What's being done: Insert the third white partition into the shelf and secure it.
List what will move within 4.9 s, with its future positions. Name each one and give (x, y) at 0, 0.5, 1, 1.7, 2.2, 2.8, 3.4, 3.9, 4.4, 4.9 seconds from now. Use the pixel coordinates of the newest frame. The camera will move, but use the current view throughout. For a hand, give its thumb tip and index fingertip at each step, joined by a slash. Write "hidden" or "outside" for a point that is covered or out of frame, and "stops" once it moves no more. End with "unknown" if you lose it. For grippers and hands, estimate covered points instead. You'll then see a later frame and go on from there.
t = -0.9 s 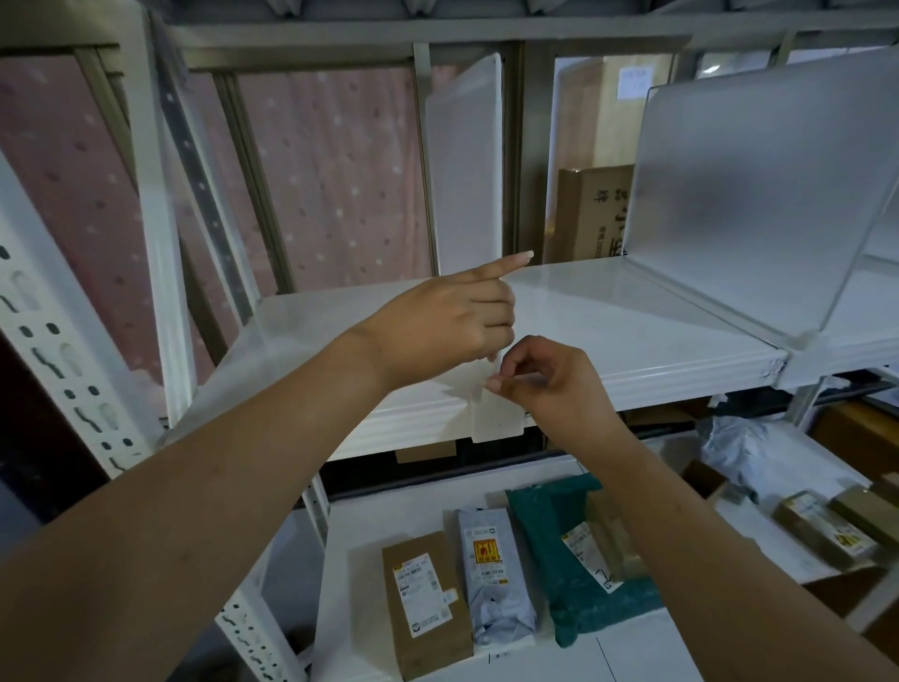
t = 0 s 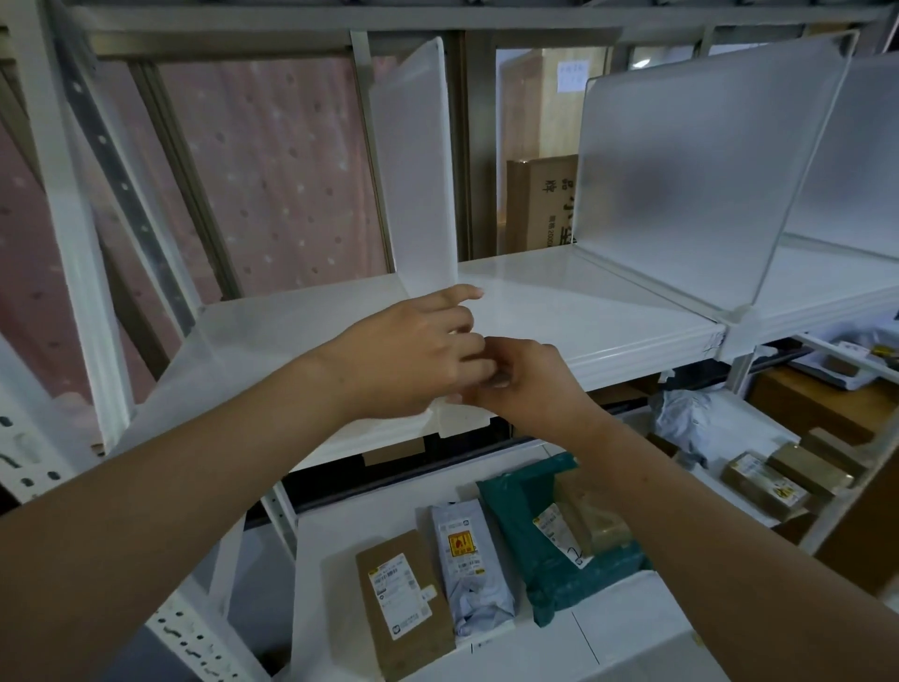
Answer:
white translucent partition panel: (854, 157) (854, 157) (854, 157) (854, 157) (854, 157) (854, 157) (854, 157) (854, 157) outside outside
left hand: (456, 361)/(485, 360) (588, 351)/(651, 293) (721, 296)/(771, 270) (739, 272)/(739, 286) (734, 279)/(740, 295) (836, 306)/(828, 289) outside outside outside outside

